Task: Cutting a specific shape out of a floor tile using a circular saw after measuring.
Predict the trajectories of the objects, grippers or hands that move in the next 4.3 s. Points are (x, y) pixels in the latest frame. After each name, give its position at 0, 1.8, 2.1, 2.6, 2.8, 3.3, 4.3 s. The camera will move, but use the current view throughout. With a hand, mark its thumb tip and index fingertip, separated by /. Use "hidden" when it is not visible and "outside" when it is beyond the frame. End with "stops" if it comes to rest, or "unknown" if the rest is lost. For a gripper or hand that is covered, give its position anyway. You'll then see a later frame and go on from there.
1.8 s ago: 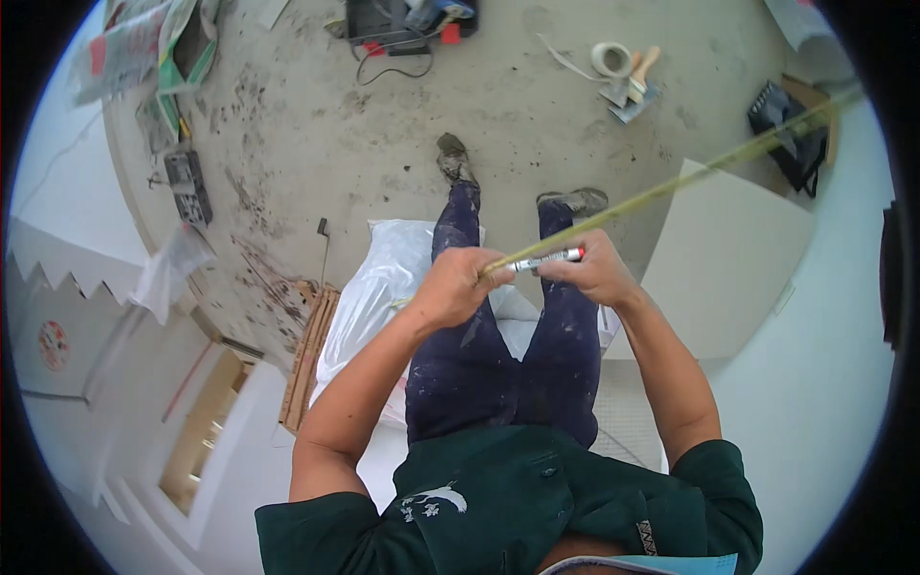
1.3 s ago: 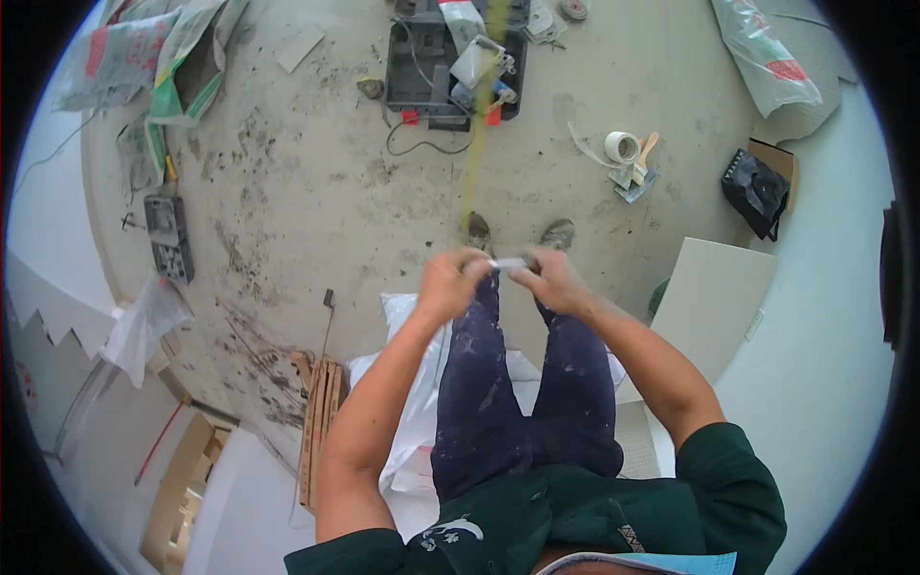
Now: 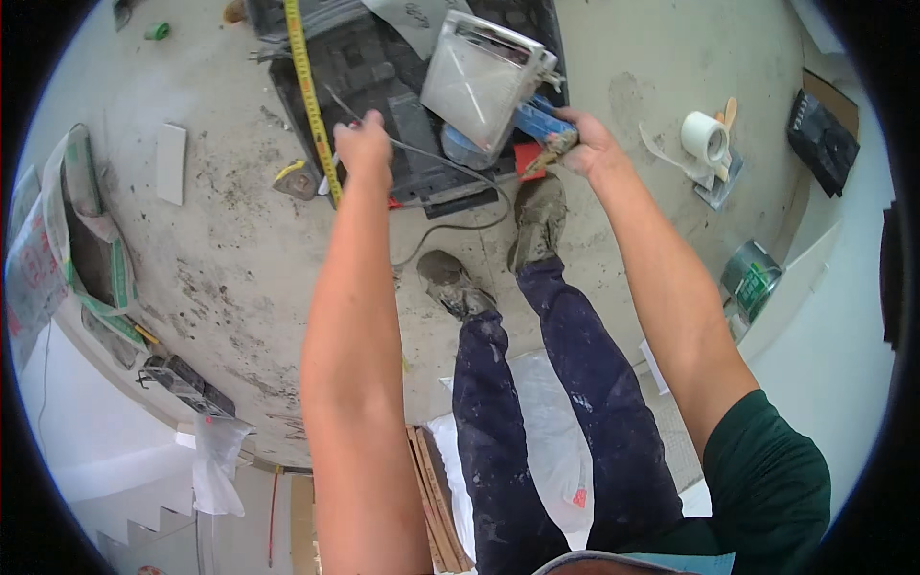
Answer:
circular saw with blue handle: (492, 93) (760, 483) (753, 457) (797, 396) (790, 374) (778, 363) (773, 361)
power cord with plug: (467, 172) (847, 452) hidden (845, 351) (822, 301) (808, 300) (810, 309)
right hand: (550, 105)/(539, 111) (733, 478)/(732, 478) (731, 473)/(734, 471) (784, 423)/(788, 416) (786, 403)/(790, 395) (778, 396)/(782, 388) (774, 394)/(777, 386)

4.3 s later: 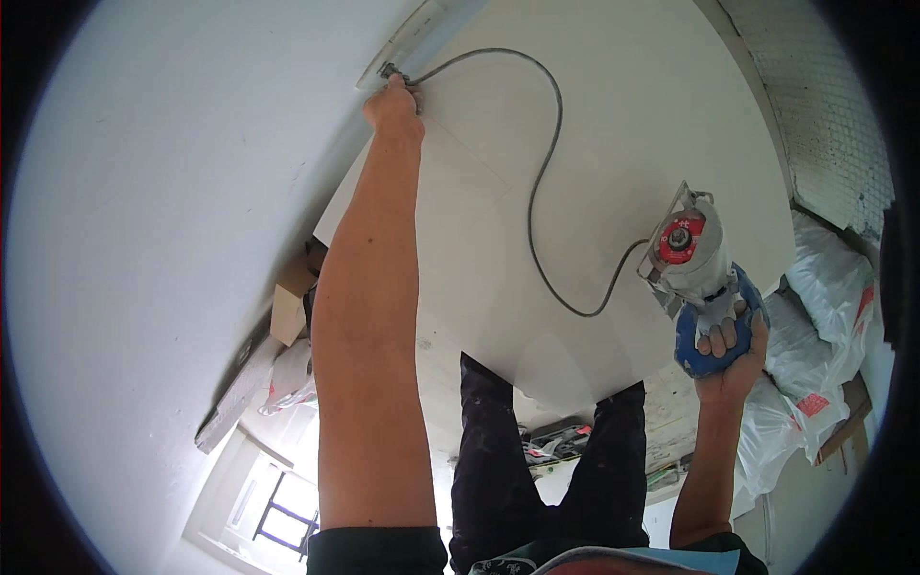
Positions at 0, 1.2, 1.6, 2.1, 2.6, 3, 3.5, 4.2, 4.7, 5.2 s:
circular saw with blue handle: (699, 270) (694, 274) (701, 274) (695, 271) (673, 270) (617, 239) (487, 170) (480, 129) (481, 131) (472, 131)
power cord with plug: (539, 172) (523, 164) (654, 270) stops
large beige floor tile: (553, 194) (553, 194) (556, 196) (575, 206) stops
left hand: (398, 77)/(402, 82) (365, 76)/(368, 87) (365, 148)/(362, 158) (401, 188)/(397, 193) (428, 297)/(397, 296) (584, 284)/(553, 262) (613, 255)/(606, 244) (574, 135)/(560, 119) (547, 123)/(545, 109) (541, 126)/(546, 104)
right hand: (757, 310)/(742, 303) (752, 316)/(737, 308) (754, 315)/(739, 307) (763, 316)/(737, 301) (705, 325)/(707, 302) (667, 271)/(666, 252) (519, 149)/(534, 151) (497, 99)/(505, 98) (467, 94)/(483, 100) (468, 99)/(486, 103)

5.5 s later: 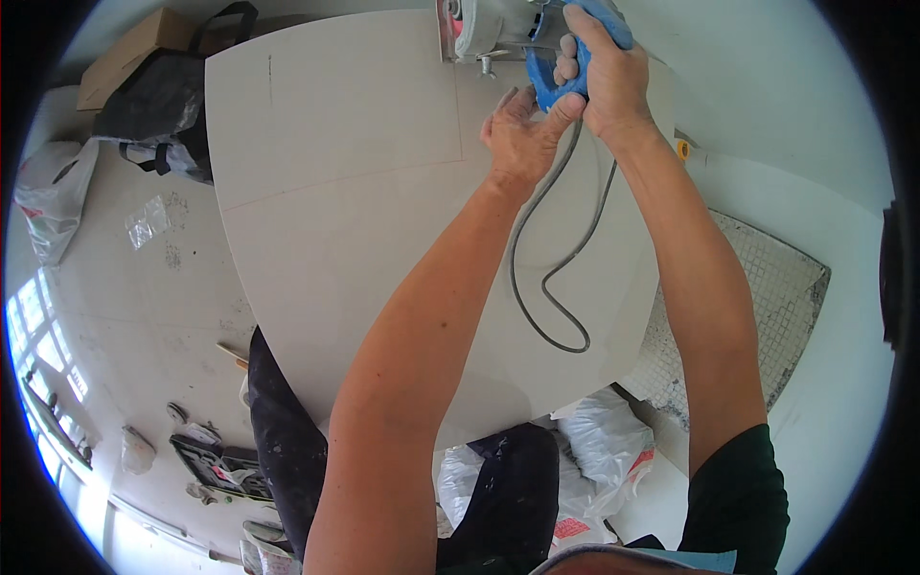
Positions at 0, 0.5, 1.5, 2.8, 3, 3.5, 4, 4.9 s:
left hand: (578, 100)/(564, 102) (572, 88)/(560, 100) (574, 82)/(557, 97) stops
right hand: (571, 12)/(578, 34) (568, 5)/(574, 24) (566, 2)/(574, 22) outside/(572, 17) outside/(571, 16) stops

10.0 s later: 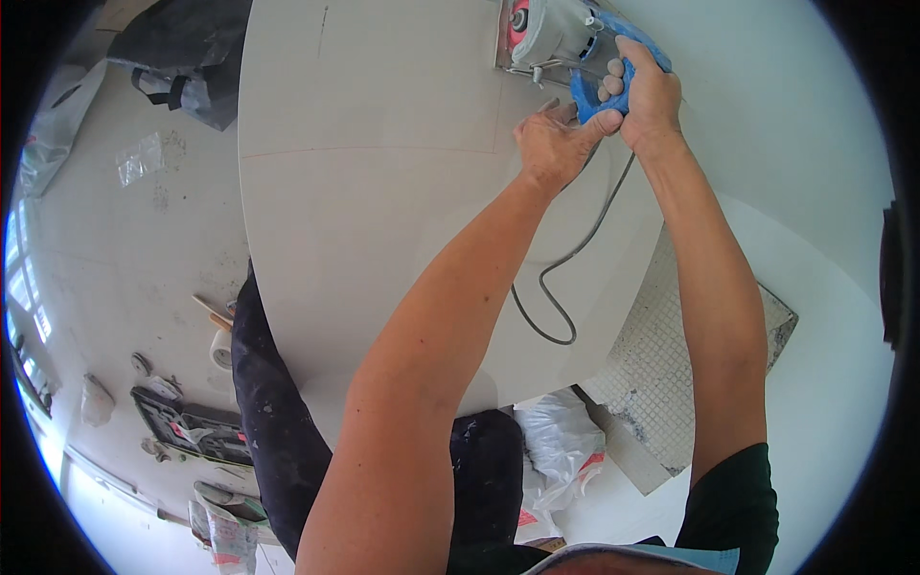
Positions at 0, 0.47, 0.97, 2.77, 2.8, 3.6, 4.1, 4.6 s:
circular saw with blue handle: (568, 43) (568, 48) (566, 50) (561, 67) (561, 67) (561, 74) stops
left hand: (622, 119)/(593, 125) (619, 127)/(590, 130) (618, 127)/(589, 128) (611, 150)/(582, 140) (611, 151)/(582, 140) (609, 158)/(583, 149) unknown
right hand: (619, 41)/(621, 54) (619, 46)/(622, 59) (618, 48)/(620, 61) (614, 70)/(613, 84) (614, 71)/(613, 84) (614, 79)/(612, 91) (613, 82)/(611, 96) (610, 87)/(610, 99)

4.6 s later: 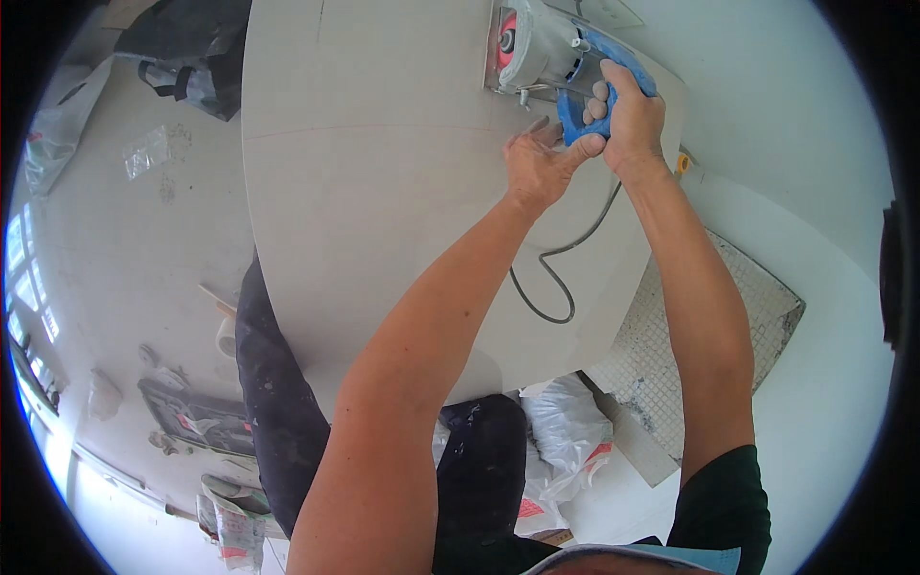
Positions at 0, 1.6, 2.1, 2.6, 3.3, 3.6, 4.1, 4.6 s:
circular saw with blue handle: (553, 60) hidden (548, 77) (548, 81) (547, 86) (548, 89) (547, 93) (548, 97)
left hand: (605, 143)/(580, 136) (599, 159)/(576, 147) (598, 165)/(576, 151) (597, 169)/(573, 157) (594, 174)/(576, 160) (596, 179)/(575, 165) (595, 184)/(576, 169) (596, 191)/(574, 173)

